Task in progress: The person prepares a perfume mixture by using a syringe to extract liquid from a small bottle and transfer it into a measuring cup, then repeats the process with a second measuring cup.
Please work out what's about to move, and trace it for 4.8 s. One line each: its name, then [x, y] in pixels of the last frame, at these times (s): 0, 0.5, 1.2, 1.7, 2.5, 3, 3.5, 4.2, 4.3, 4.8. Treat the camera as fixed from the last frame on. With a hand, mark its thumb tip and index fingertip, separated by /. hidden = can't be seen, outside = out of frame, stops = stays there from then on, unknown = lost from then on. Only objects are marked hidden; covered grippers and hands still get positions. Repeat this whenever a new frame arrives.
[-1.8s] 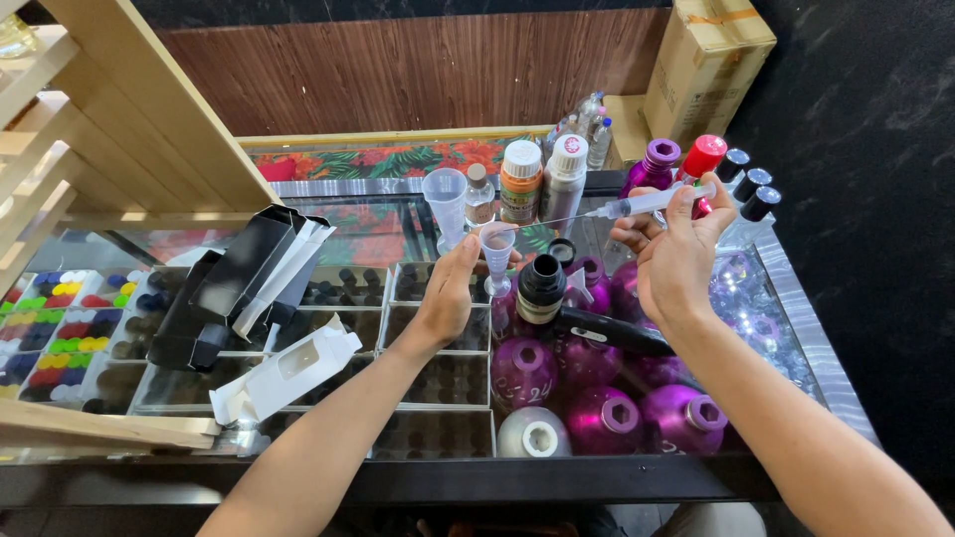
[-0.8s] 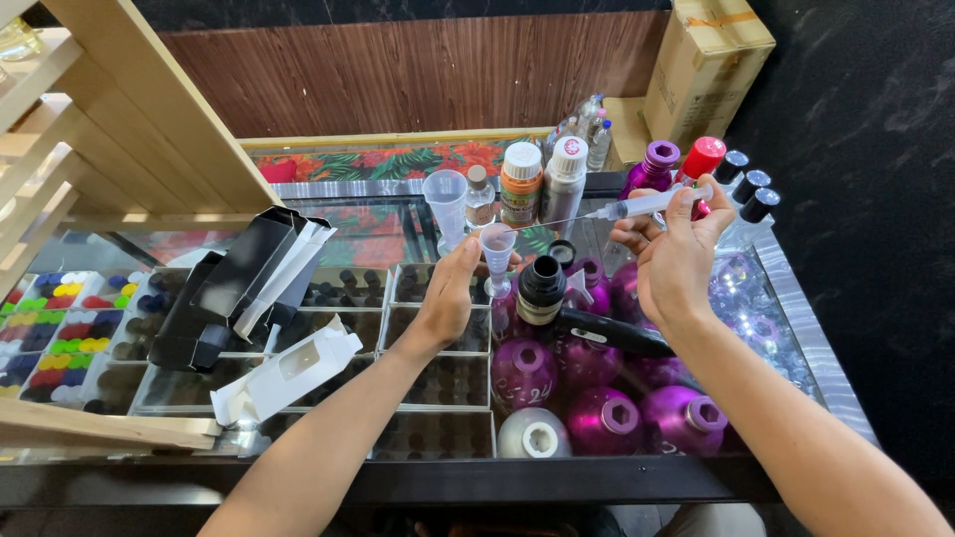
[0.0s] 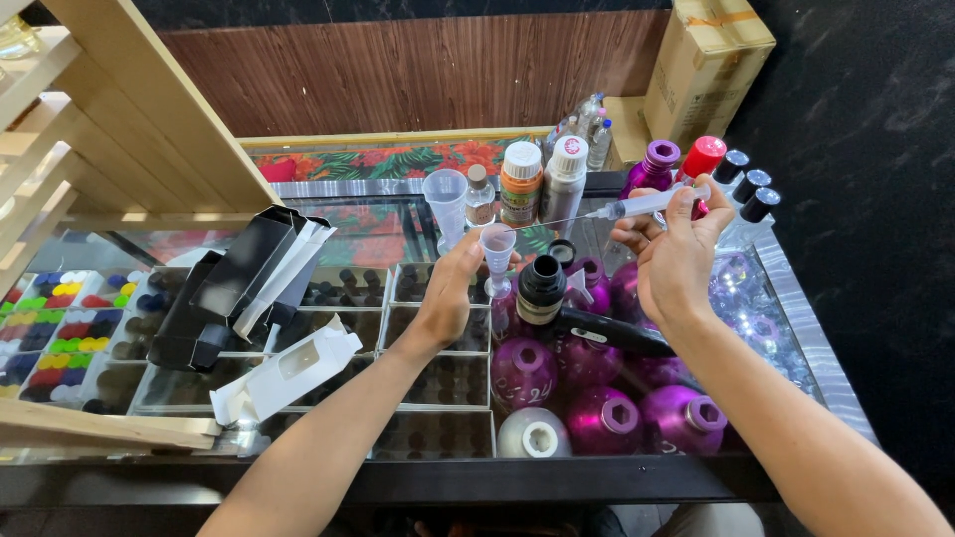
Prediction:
small clear measuring cup: [497, 254] [496, 252] [499, 252] [503, 251] [495, 225] stops
black bottle with cream label: [539, 294] [539, 294] [539, 294] [539, 294] [539, 294] [519, 295] stops
left hand: [475, 243]/[513, 234] [497, 266]/[499, 234] [501, 265]/[501, 237] [503, 290]/[488, 279] [523, 278]/[526, 267] [528, 323]/[525, 270] [524, 330]/[523, 284] stops

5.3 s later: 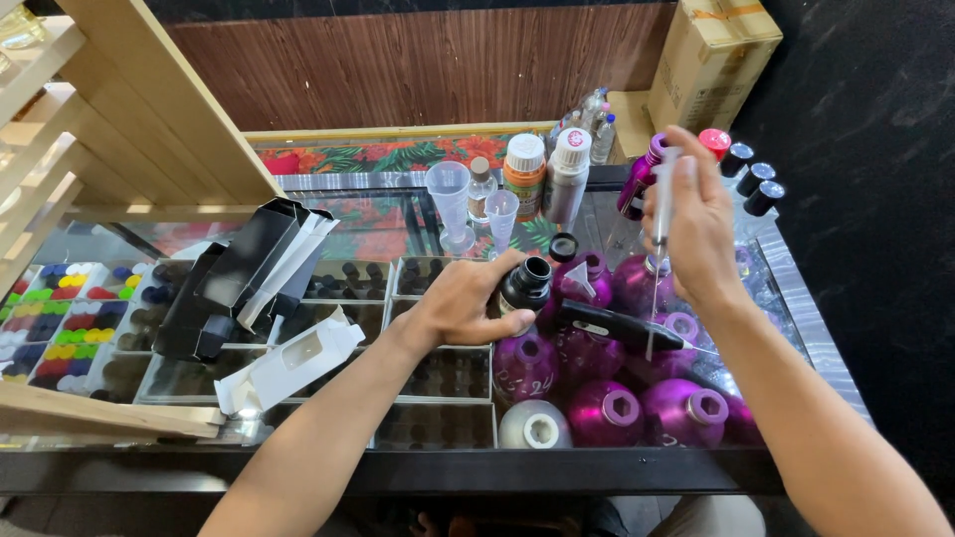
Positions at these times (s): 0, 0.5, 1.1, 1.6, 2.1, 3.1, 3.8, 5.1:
clear plastic syringe with needle: [661, 216] [597, 244] hidden hidden hidden hidden hidden hidden
left hand: [529, 322]/[530, 270] [536, 318]/[534, 262] [536, 317]/[535, 264] [541, 316]/[539, 262] [543, 316]/[540, 264] [541, 319]/[539, 265] [538, 313]/[535, 265] [539, 305]/[536, 256]
right hand: [692, 160]/[670, 131] [587, 249]/[589, 229] [566, 259]/[574, 252] [572, 261]/[576, 256] [567, 252]/[568, 242] [567, 256]/[584, 239] [570, 255]/[576, 242] [557, 249]/[555, 239]

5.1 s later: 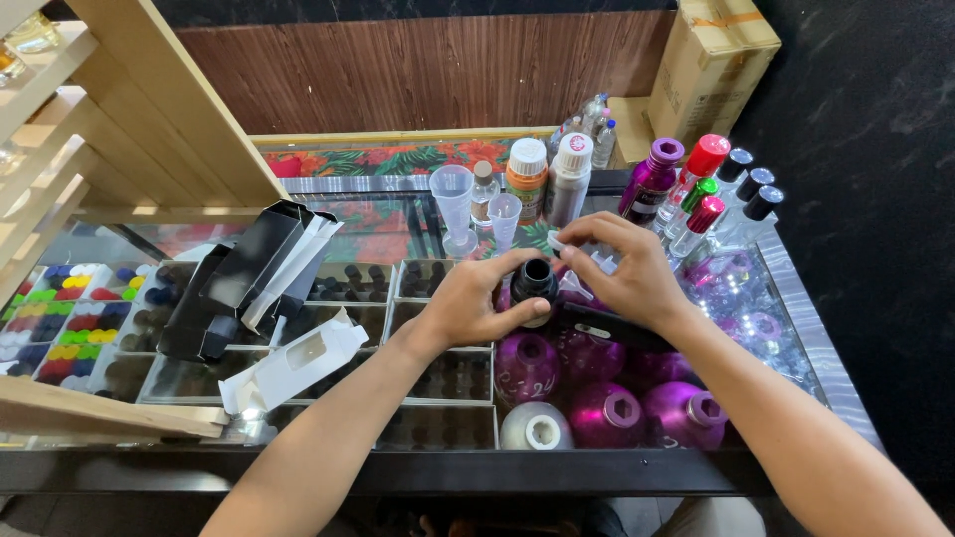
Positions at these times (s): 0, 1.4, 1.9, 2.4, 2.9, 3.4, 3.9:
black screw cap: hidden [567, 242] [567, 242] [567, 242] [565, 248] [560, 261] [542, 270]
small translucent bottle plug: [557, 242] [539, 271] [539, 271] [538, 271] [542, 270] [539, 272] hidden
left hand: [542, 307]/[540, 258] [538, 261]/[549, 254] [541, 261]/[552, 247] [537, 262]/[552, 246] [563, 319]/[555, 256] stops
right hand: [560, 252]/[558, 242] [548, 265]/[521, 258] [545, 265]/[519, 258] [545, 263]/[520, 257] [577, 259]/[565, 244] [562, 270]/[548, 241] [537, 286]/[536, 254]

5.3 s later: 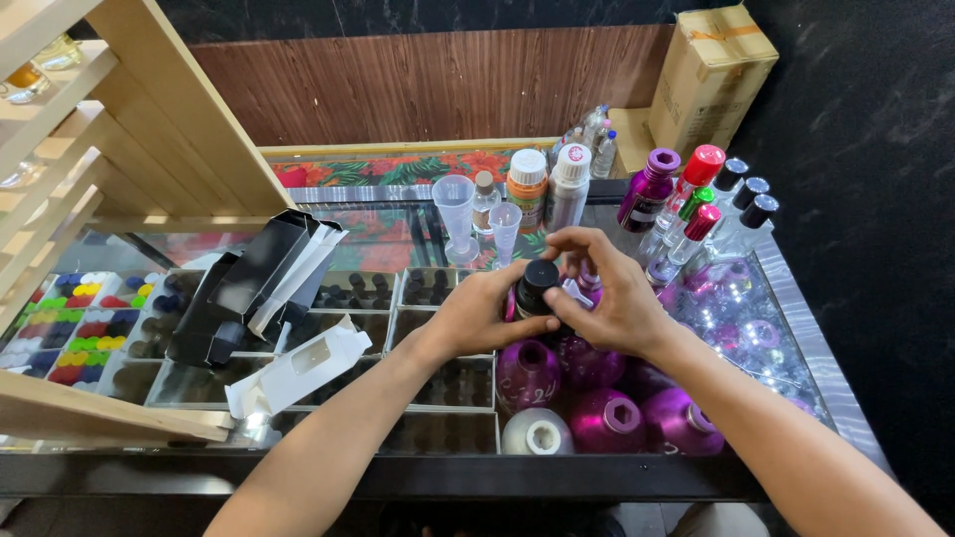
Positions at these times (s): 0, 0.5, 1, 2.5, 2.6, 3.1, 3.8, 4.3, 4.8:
small clear measuring cup: [504, 230] [504, 230] [504, 230] [504, 230] [504, 230] [504, 230] [547, 264] [559, 256] [579, 223]
large clear measuring cup: [455, 215] [455, 215] [455, 215] [455, 215] [455, 215] [455, 215] [455, 215] [458, 220] [471, 226]
black bottle with cream label: [533, 298] [530, 298] [530, 300] [605, 231] [606, 227] [613, 199] stops
black screw cap: [540, 276] [540, 275] [543, 276] [618, 200] [619, 193] [616, 177] stops
left hand: [560, 324]/[553, 268] [557, 325]/[550, 271] [558, 326]/[551, 272] [515, 287]/[493, 275] [514, 286]/[492, 273] [512, 285]/[494, 271] [532, 315]/[530, 294] [490, 254]/[451, 249] [490, 247]/[447, 227]
right hand: [548, 292]/[552, 239] [549, 285]/[536, 256] [533, 295]/[542, 259] [595, 243]/[614, 254] [595, 243]/[616, 247] [587, 256]/[603, 237] [529, 303]/[554, 270] [535, 289]/[562, 274] [561, 251]/[580, 217]

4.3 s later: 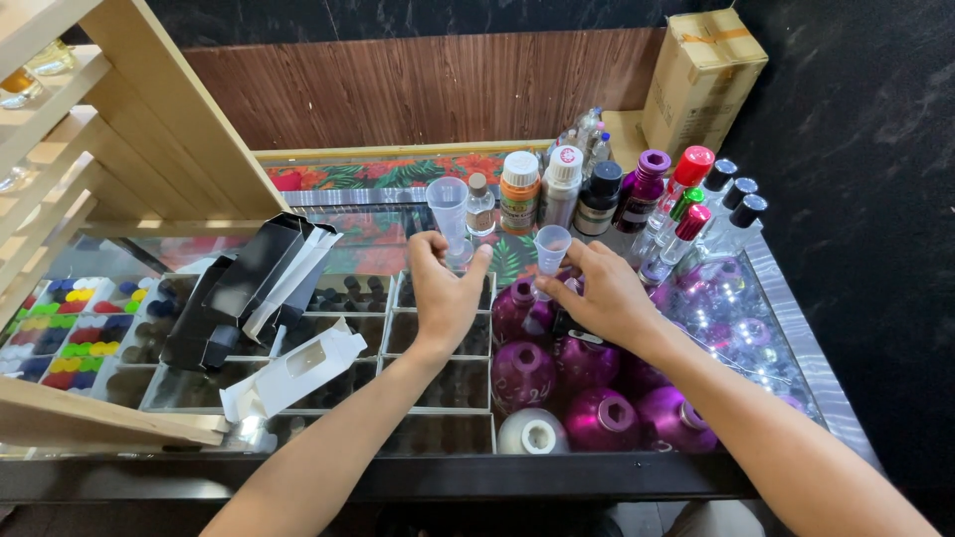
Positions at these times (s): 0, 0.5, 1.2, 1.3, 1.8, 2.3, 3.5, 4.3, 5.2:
small clear measuring cup: [551, 252] [570, 219] [585, 205] [587, 206] [584, 209] stops
large clear measuring cup: [451, 218] [464, 224] [517, 253] [520, 254] stops
left hand: [483, 252]/[444, 247] [482, 245]/[440, 226] [525, 276]/[515, 230] [525, 276]/[516, 230] [525, 278]/[520, 232] stops
right hand: [528, 286]/[554, 270] [552, 247]/[571, 214] [594, 220]/[592, 187] stops

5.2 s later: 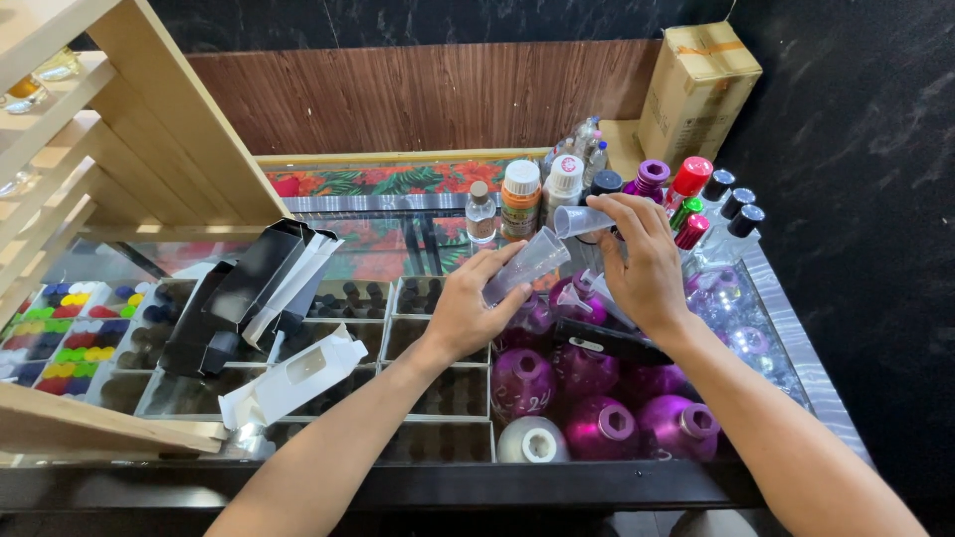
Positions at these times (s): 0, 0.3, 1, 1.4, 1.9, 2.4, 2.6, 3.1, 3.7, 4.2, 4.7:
left hand: [528, 289]/[527, 243] [528, 288]/[526, 243] [530, 289]/[528, 245] [530, 289]/[528, 244] [529, 290]/[528, 246] [529, 290]/[528, 246] [529, 289]/[528, 245] [530, 290]/[528, 245] [530, 289]/[529, 245] [530, 286]/[524, 242] [526, 281]/[506, 234]
right hand: [600, 229]/[590, 198] [598, 229]/[591, 198] [600, 227]/[593, 196] [602, 226]/[594, 194] [603, 225]/[593, 196] [602, 228]/[592, 199] [603, 226]/[593, 199] [604, 226]/[592, 199] [604, 229]/[579, 212] [598, 232]/[582, 208] [568, 253]/[579, 225]

